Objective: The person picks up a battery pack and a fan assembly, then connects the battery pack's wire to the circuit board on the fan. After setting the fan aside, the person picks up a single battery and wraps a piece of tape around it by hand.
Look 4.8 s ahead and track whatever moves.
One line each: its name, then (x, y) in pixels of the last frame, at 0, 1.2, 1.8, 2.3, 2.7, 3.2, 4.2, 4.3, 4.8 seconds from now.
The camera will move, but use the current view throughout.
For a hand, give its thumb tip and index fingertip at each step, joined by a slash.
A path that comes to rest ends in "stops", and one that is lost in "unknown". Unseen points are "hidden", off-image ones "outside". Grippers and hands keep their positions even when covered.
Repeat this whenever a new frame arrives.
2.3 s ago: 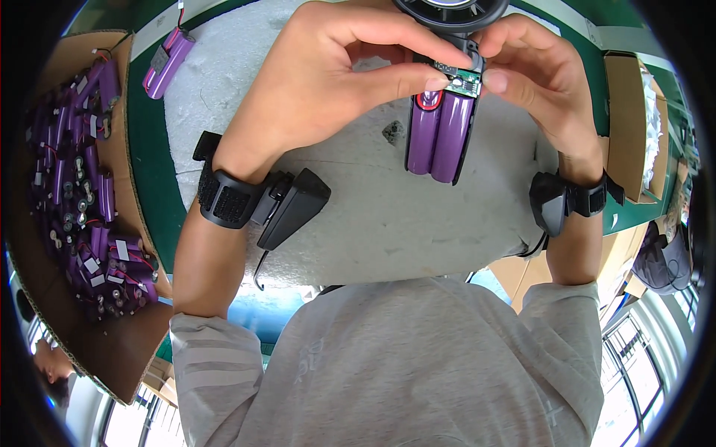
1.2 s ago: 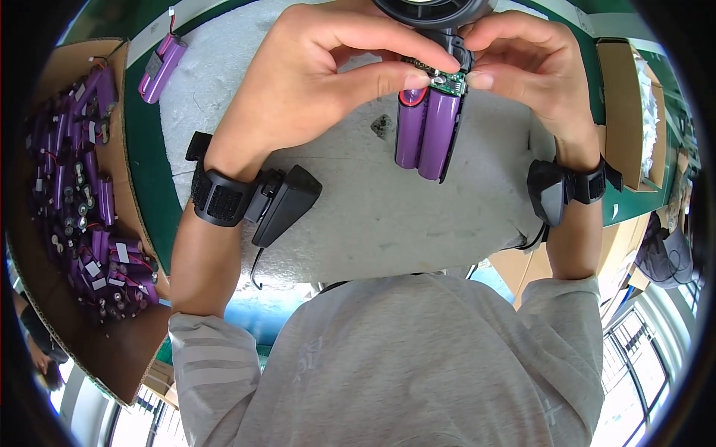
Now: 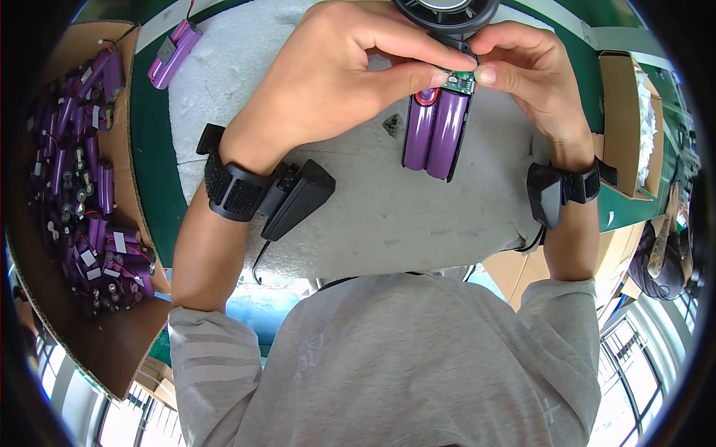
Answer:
black handheld fan assembly with purple cells: (445, 83) (437, 65) outside hidden hidden hidden hidden hidden hidden
purple battery pack with gray tape and red wire: (173, 55) (173, 55) (173, 55) outside outside (485, 7) outside outside outside
left hand: (468, 96)/(513, 88) (424, 69)/(450, 56) outside outside (470, 14)/outside (494, 44)/outside outside outside outside
right hand: (484, 75)/(474, 48) (444, 128)/(447, 95) (447, 6)/outside (421, 24)/(409, 3) (458, 0)/outside (479, 18)/outside (448, 16)/outside (454, 15)/outside (458, 12)/outside

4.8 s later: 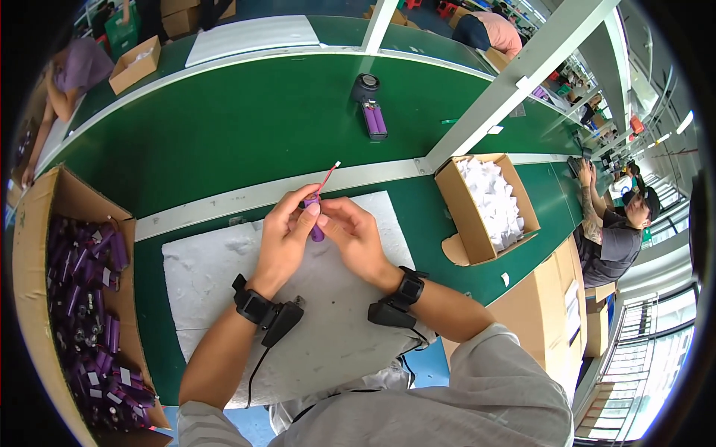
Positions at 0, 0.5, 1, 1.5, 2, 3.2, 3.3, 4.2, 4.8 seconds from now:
purple battery pack with gray tape and red wire: (314, 217) (312, 223) (314, 218) (312, 220) (314, 220) (307, 229) (307, 230) (305, 228) (323, 222)
right hand: (318, 219)/(315, 207) (318, 219)/(316, 210) (322, 212)/(319, 207) (321, 216)/(317, 209) (319, 218)/(317, 212) (310, 224)/(308, 216) (310, 225)/(308, 218) (307, 222)/(308, 214) (338, 211)/(330, 204)

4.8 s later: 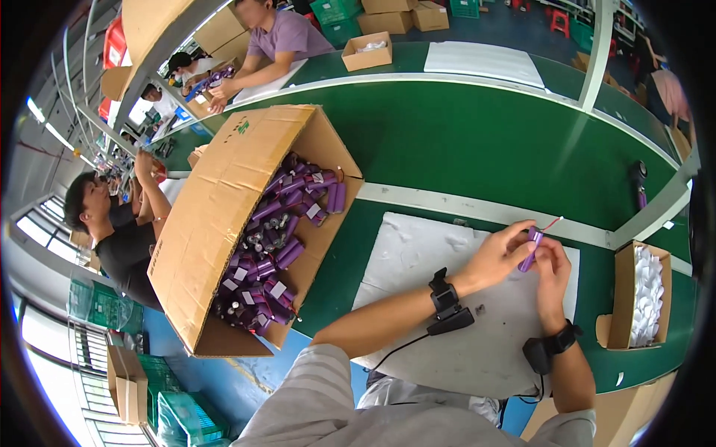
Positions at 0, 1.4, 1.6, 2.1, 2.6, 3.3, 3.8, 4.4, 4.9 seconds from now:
purple battery pack with gray tape and red wire: (529, 250) (514, 245) (515, 245) (515, 247) (515, 250) (513, 250) (511, 246) (519, 252) (522, 252)
left hand: (534, 242)/(536, 216) (521, 241)/(527, 223) (521, 238)/(526, 222) (522, 238)/(522, 224) (522, 242)/(524, 225) (521, 240)/(523, 226) (522, 237)/(524, 226) (529, 248)/(530, 232) (531, 243)/(532, 229)
right hand: (539, 248)/(535, 239) (519, 249)/(523, 236) (518, 249)/(522, 235) (519, 248)/(519, 237) (521, 248)/(520, 239) (521, 248)/(521, 240) (519, 248)/(521, 238) (527, 252)/(525, 243) (531, 250)/(528, 241)

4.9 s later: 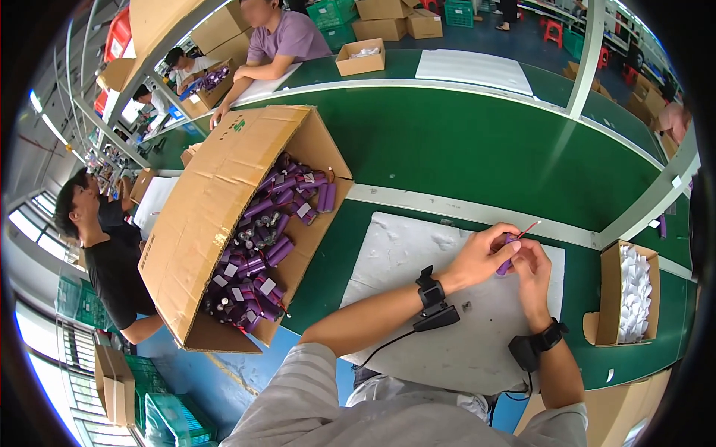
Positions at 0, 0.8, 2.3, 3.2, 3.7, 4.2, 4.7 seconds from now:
right hand: (516, 252)/(513, 243) (515, 253)/(514, 242) (513, 250)/(512, 250) (513, 251)/(507, 255) (512, 250)/(506, 254) (507, 255)/(503, 256) (503, 253)/(500, 257)

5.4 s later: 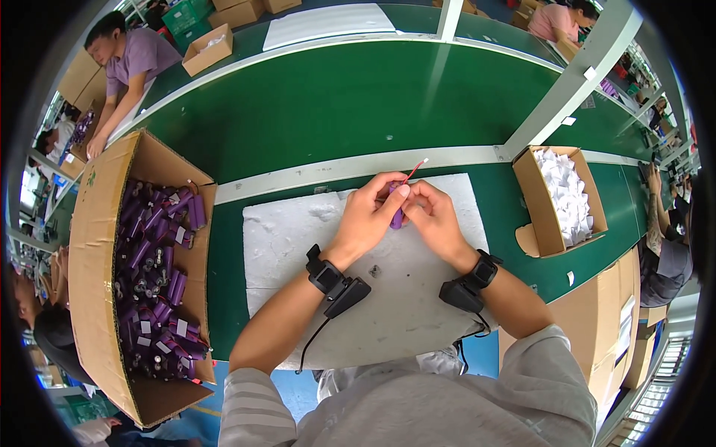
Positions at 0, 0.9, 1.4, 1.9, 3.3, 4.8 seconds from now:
purple battery pack with gray tape and red wire: (397, 206) (394, 205) (394, 205) (397, 207) (394, 217) (398, 189)
left hand: (404, 189)/(405, 179) (403, 186)/(404, 180) (401, 185)/(405, 180) (405, 189)/(408, 183) (393, 195)/(398, 182) (383, 189)/(397, 171)
right hand: (402, 200)/(399, 200) (402, 202)/(405, 197) (400, 202)/(403, 194) (404, 205)/(411, 198) (407, 195)/(405, 190) (420, 183)/(419, 179)

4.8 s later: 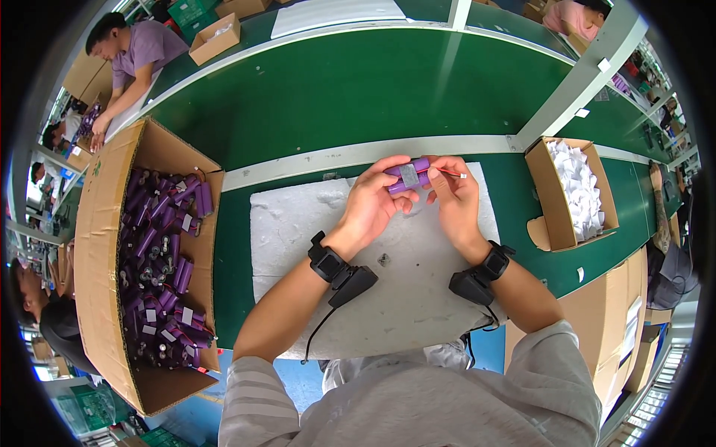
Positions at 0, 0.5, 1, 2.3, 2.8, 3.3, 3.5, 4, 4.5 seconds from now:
right hand: (431, 170)/(430, 166) (425, 173)/(424, 171) (426, 174)/(429, 170) (434, 168)/(432, 161) (437, 166)/(435, 161) (439, 163)/(437, 162) (440, 162)/(436, 162) (445, 162)/(434, 162) (439, 162)/(429, 164)

